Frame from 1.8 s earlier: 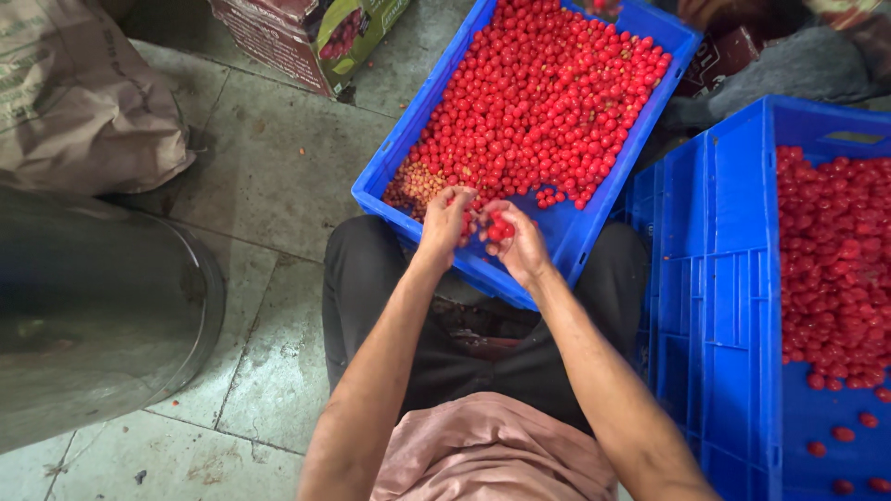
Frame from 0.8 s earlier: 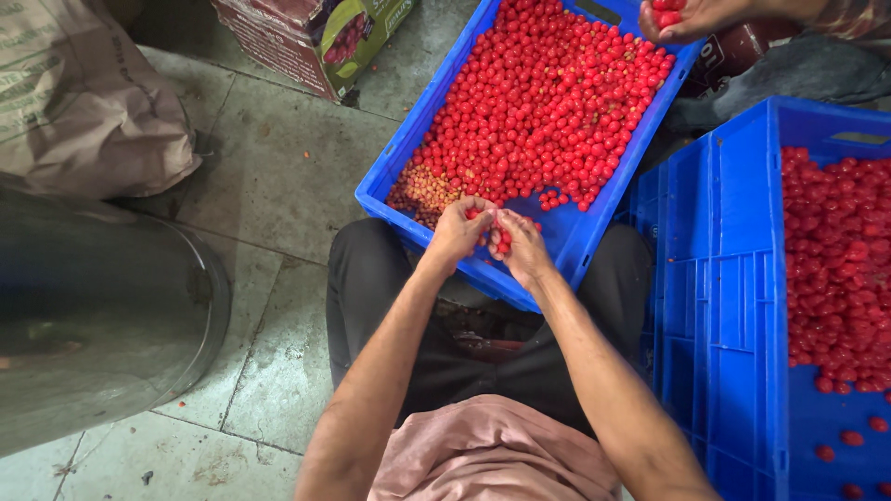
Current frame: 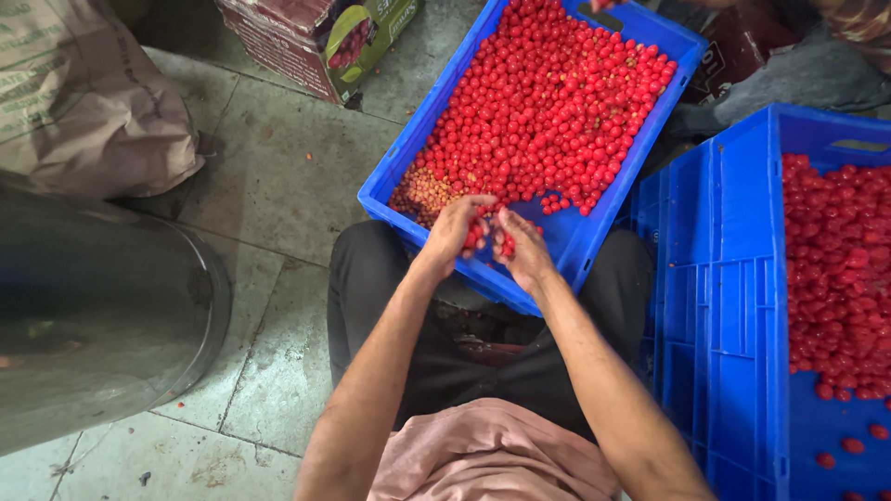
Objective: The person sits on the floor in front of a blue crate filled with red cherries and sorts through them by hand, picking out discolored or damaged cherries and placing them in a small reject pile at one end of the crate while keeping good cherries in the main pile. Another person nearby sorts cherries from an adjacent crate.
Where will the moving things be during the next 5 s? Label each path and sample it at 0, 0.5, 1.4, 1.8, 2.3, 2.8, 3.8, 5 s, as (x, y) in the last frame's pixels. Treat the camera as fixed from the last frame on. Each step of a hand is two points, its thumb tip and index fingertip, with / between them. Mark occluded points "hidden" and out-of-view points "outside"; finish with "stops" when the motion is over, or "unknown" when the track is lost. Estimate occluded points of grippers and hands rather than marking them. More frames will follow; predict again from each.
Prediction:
left hand: (473, 203)/(492, 200) (493, 215)/(496, 217) (473, 205)/(490, 204) (461, 194)/(471, 192) (496, 214)/(497, 215) (454, 198)/(469, 191) (498, 216)/(498, 219) (492, 211)/(493, 217)

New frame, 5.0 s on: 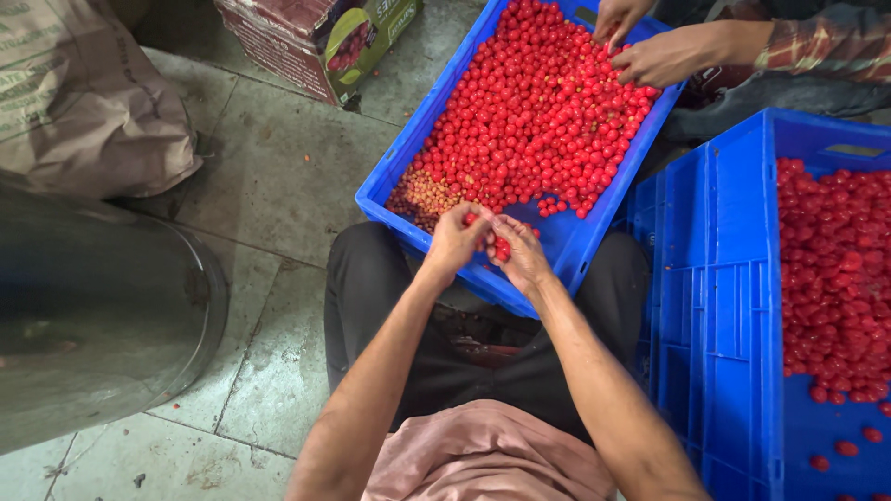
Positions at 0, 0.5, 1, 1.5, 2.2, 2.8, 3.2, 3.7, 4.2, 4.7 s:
left hand: (490, 213)/(491, 219) (482, 213)/(486, 209) (496, 217)/(498, 215) (488, 216)/(491, 216) (483, 208)/(486, 215) (484, 217)/(491, 214) (490, 220)/(490, 220) (468, 204)/(472, 205) (469, 209)/(482, 202) (491, 221)/(492, 223)

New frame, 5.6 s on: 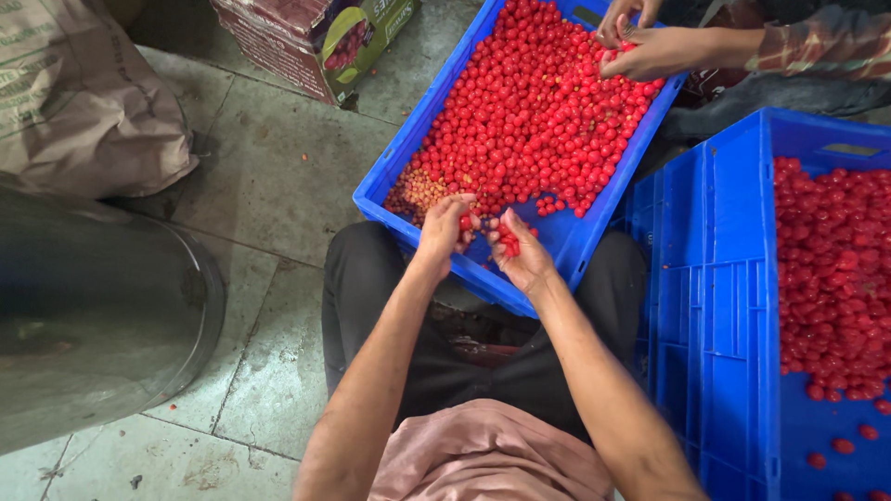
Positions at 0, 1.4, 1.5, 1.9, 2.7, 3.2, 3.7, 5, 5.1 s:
left hand: (463, 203)/(472, 197) (452, 198)/(457, 193) (442, 200)/(456, 194) (481, 231)/(483, 213) (485, 218)/(483, 225) (449, 198)/(455, 197) (485, 208)/(490, 204) (481, 225)/(487, 194) (492, 231)/(503, 199)
right hand: (510, 206)/(500, 212) (505, 216)/(493, 220) (507, 210)/(500, 227) (491, 220)/(479, 221) (500, 217)/(487, 232) (511, 209)/(494, 225) (495, 214)/(482, 222) stops

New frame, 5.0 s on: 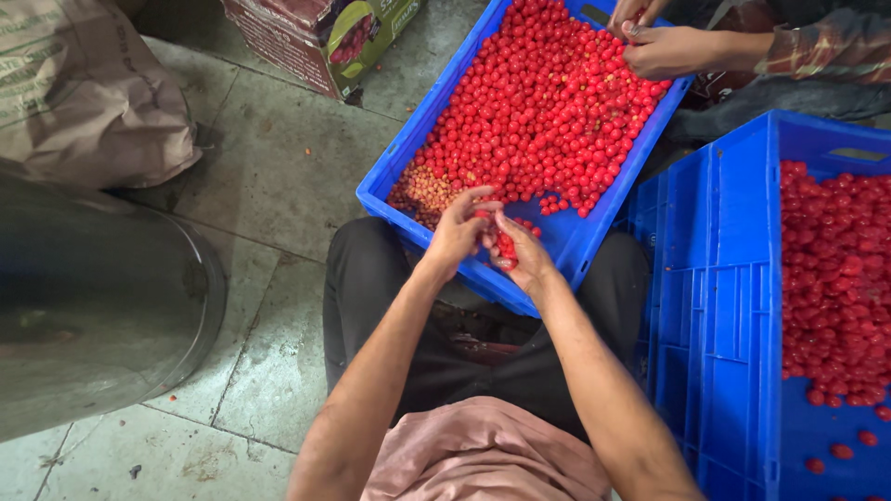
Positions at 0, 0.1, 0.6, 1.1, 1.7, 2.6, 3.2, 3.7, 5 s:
handful of red cherries: (505, 248) (503, 250) (506, 247) (506, 238) (505, 247) (502, 246) (880, 268) hidden hidden
left hand: (484, 223)/(490, 192) (495, 229)/(507, 198) (494, 214)/(498, 221) (464, 196)/(454, 186) (495, 230)/(490, 215) (486, 206)/(487, 209) (484, 202)/(480, 201) (489, 217)/(480, 219) (496, 200)/(491, 201)
right hand: (498, 212)/(487, 221) (497, 212)/(484, 225) (504, 208)/(496, 224) (509, 212)/(494, 213) (498, 214)/(487, 219) (496, 219)/(485, 216) outside (512, 215)/(513, 191) (501, 236)/(501, 243)

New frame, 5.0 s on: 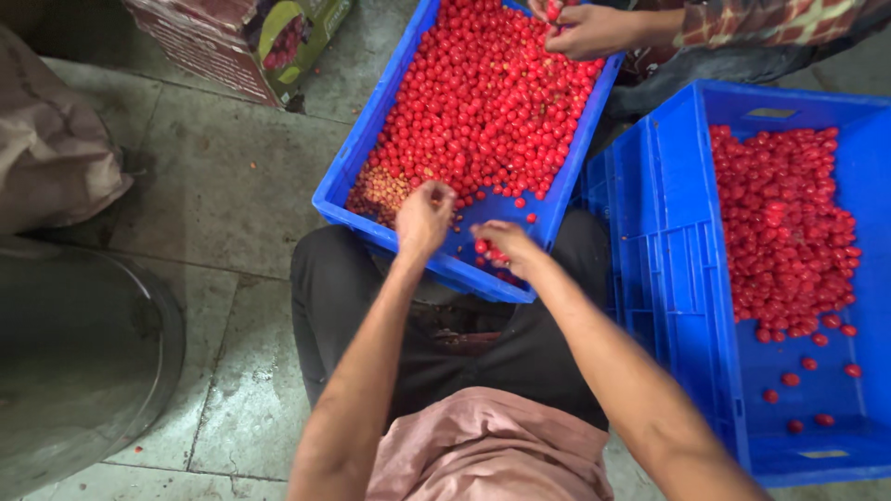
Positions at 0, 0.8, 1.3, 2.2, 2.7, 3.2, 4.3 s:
handful of red cherries: (489, 250) (475, 212) (449, 220) (430, 222) (425, 219) (424, 217) (418, 230)
left hand: (455, 191)/(450, 193) (453, 180)/(473, 168) (449, 194)/(458, 199) (424, 189)/(432, 180) (430, 203)/(435, 203) (424, 203)/(430, 200) (416, 197)/(426, 196)
right hand: (464, 226)/(465, 234) (504, 175)/(498, 176) (462, 194)/(454, 211) (444, 206)/(434, 217) (442, 201)/(435, 216) (439, 195)/(430, 209) (431, 201)/(422, 211)

